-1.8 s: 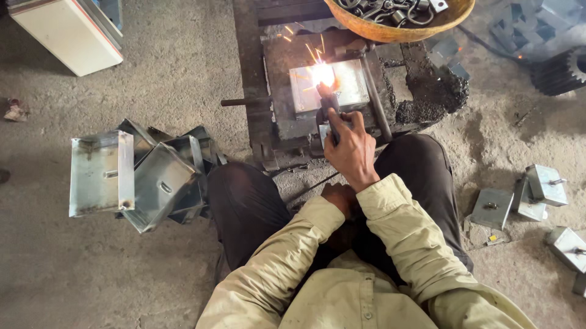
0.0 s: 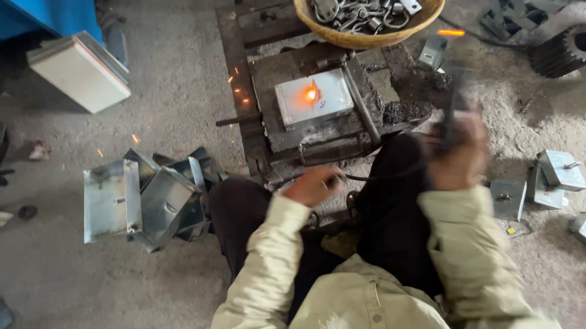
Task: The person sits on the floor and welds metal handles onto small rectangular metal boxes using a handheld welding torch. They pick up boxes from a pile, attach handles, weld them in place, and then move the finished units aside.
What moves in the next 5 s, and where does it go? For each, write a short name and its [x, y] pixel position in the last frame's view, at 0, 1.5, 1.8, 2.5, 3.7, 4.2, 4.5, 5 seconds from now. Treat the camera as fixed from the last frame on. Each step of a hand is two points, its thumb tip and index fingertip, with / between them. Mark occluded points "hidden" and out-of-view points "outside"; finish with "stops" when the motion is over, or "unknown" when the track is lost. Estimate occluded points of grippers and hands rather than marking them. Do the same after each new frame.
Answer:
black welding torch (electrode holder): [451, 117] [458, 182] [452, 183] [462, 188] [462, 184] [480, 199] [476, 194] [474, 188]
rectangular metal box with welded handle: [314, 96] [477, 131] outside stops
yellow bowl of metal handles: [368, 16] [368, 16] [368, 16] [357, 11] [359, 13] [351, 22] [343, 24] [356, 17]
left hand: [340, 189]/[337, 179] [441, 176]/[426, 140] [469, 184]/[450, 140] [365, 64]/[375, 23] [363, 65]/[337, 52] [322, 52]/[286, 42] [294, 38]/[287, 30] [407, 68]/[381, 49]
right hand: [474, 113]/[446, 112] [444, 181]/[413, 182] [442, 180]/[415, 182] [460, 183]/[437, 179] [463, 181]/[441, 176] [484, 184]/[455, 201] [474, 184]/[454, 206] [475, 184]/[453, 207]

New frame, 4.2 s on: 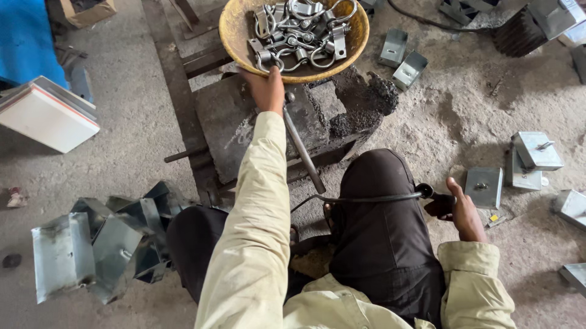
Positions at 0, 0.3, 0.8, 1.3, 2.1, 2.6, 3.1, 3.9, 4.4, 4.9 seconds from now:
black welding torch (electrode holder): [440, 203] [436, 197] [434, 191] [439, 177] [439, 177] [439, 177] [439, 177] [439, 177] [439, 177] hidden
yellow bowl of metal handles: [294, 32] [292, 31] [291, 30] [290, 30] [280, 20] [286, 17] [299, 20] [293, 24] stops
bundle of welding rods: hidden hidden hidden hidden hidden hidden hidden hidden outside [322, 26]
left hand: [271, 66]/[233, 61] [244, 54]/[238, 45] [353, 74]/[325, 57] [258, 42]/[251, 43] [258, 73]/[253, 53] [305, 57]/[309, 53] [302, 71]/[308, 69] [278, 161]/[284, 150] [290, 173]/[295, 163] [280, 176]/[280, 169]
right hand: [456, 179]/[431, 197] [447, 179]/[430, 202] [448, 179]/[429, 204] [493, 169]/[464, 193] [574, 114]/[547, 111] [556, 103]/[534, 101] [562, 101]/[535, 98] outside/[558, 51] [520, 25]/[514, 23] [343, 50]/[341, 48]

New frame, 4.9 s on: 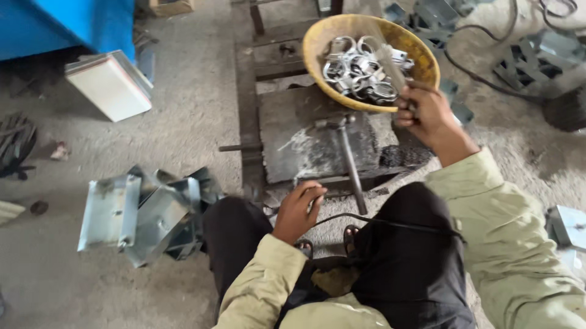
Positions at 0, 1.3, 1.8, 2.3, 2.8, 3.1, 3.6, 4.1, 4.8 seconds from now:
bundle of welding rods: [389, 64] [278, 38] [315, 50] [324, 44] [336, 37] [333, 50] [348, 39] [338, 36] [344, 62]
left hand: [321, 198]/[323, 191] [302, 192]/[299, 184] [296, 184]/[295, 175] [298, 183]/[299, 175] [301, 181]/[304, 172] [300, 181]/[304, 173] [305, 183]/[304, 173] stops
right hand: [405, 90]/[403, 88] [295, 30]/[302, 31] [312, 39]/[316, 38] [348, 27]/[350, 21] [344, 49]/[342, 23] [356, 60]/[351, 49] [368, 53]/[367, 42] [362, 56]/[360, 39] [385, 57]/[380, 49]

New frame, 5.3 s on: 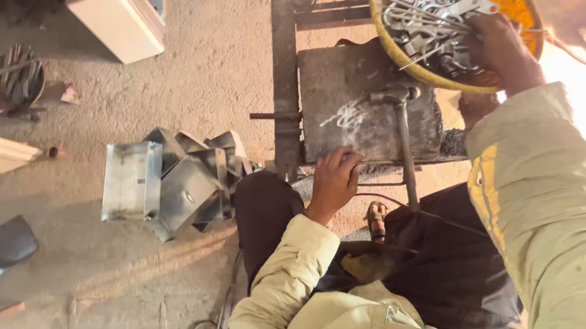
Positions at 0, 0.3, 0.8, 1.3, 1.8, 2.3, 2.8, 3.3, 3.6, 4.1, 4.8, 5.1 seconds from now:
black welding torch (electrode holder): hidden hidden hidden hidden [554, 278] [554, 278] [554, 278] [554, 278] [554, 278] [505, 254] [500, 214] [465, 213]
bundle of welding rods: [438, 27] [449, 18] [440, 10] [459, 26] stops
single welding rod: hidden hidden hidden hidden [359, 161] [328, 162] [363, 202] [352, 197] [334, 178] [346, 167] [356, 153] [345, 154]
left hand: [359, 168]/[361, 158] [360, 168]/[361, 157] [360, 170]/[360, 158] [359, 164]/[359, 153] [377, 202]/[384, 195] [347, 182]/[348, 167] [361, 206]/[370, 199] [351, 206]/[365, 193] [362, 208]/[356, 184] [356, 162]/[353, 162] [353, 149]/[359, 143] [356, 150]/[360, 146]
right hand: [466, 41]/[472, 32] [466, 37]/[473, 33] [466, 24]/[467, 17] unknown

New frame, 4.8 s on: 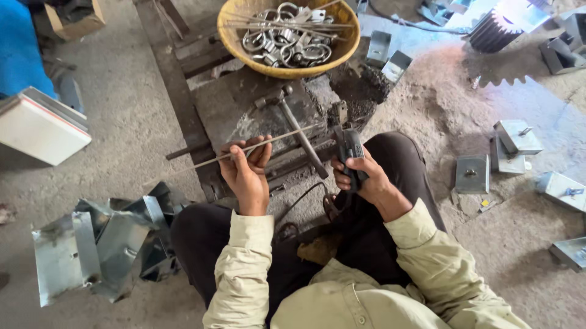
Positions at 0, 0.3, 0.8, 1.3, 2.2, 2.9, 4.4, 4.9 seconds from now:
black welding torch (electrode holder): [348, 146] [334, 159] [354, 112] [354, 151] [329, 173] [334, 173] [347, 181] [394, 174]
single welding rod: [240, 152] [232, 156] [291, 166] [230, 156] [236, 167] [232, 166] [262, 159] hidden
left hand: [234, 149]/[241, 144] [237, 148]/[244, 145] [294, 156]/[299, 145] [235, 153]/[235, 148] [246, 160]/[242, 157] [250, 157]/[243, 157] [262, 160]/[256, 154] [217, 173]/[191, 166]
right hand: [354, 156]/[333, 137] [335, 160]/[324, 154] [352, 128]/[368, 105] [349, 158]/[346, 140] [337, 189]/[319, 174] [338, 188]/[324, 172] [347, 199]/[339, 178] [394, 175]/[384, 163]

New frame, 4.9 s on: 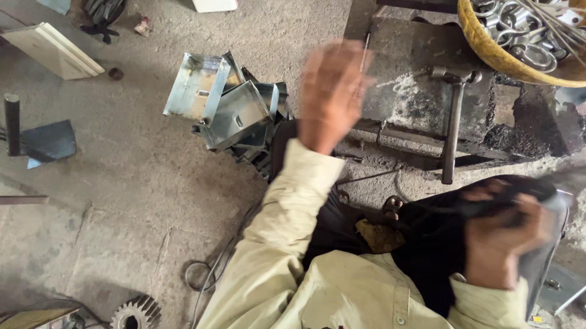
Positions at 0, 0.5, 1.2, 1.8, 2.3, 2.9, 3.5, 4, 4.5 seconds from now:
black welding torch (electrode holder): [517, 203] [583, 273] [574, 281] hidden hidden hidden hidden hidden hidden
bundle of welding rods: [557, 27] [557, 27] [557, 27] [557, 27] [557, 27] [557, 27] hidden hidden [348, 40]
open rectangular metal box with slot: [197, 88] [200, 76] [392, 100] [411, 112] [413, 116] [407, 130] stops
shiny metal ring handle: hidden hidden hidden hidden [517, 41] [421, 145] [362, 129] [295, 105] [270, 96]
left hand: [361, 81]/[354, 55] [209, 86]/[204, 83] [398, 106]/[398, 91] [389, 163]/[400, 149] [416, 153]/[421, 143] [428, 157]/[429, 114] [357, 113]/[367, 118] [275, 89]/[286, 89] [253, 86]/[262, 88]
right hand: [517, 204]/[511, 186] outside outside [559, 41]/[559, 34] [518, 40]/[533, 38] [431, 153]/[428, 141] unknown

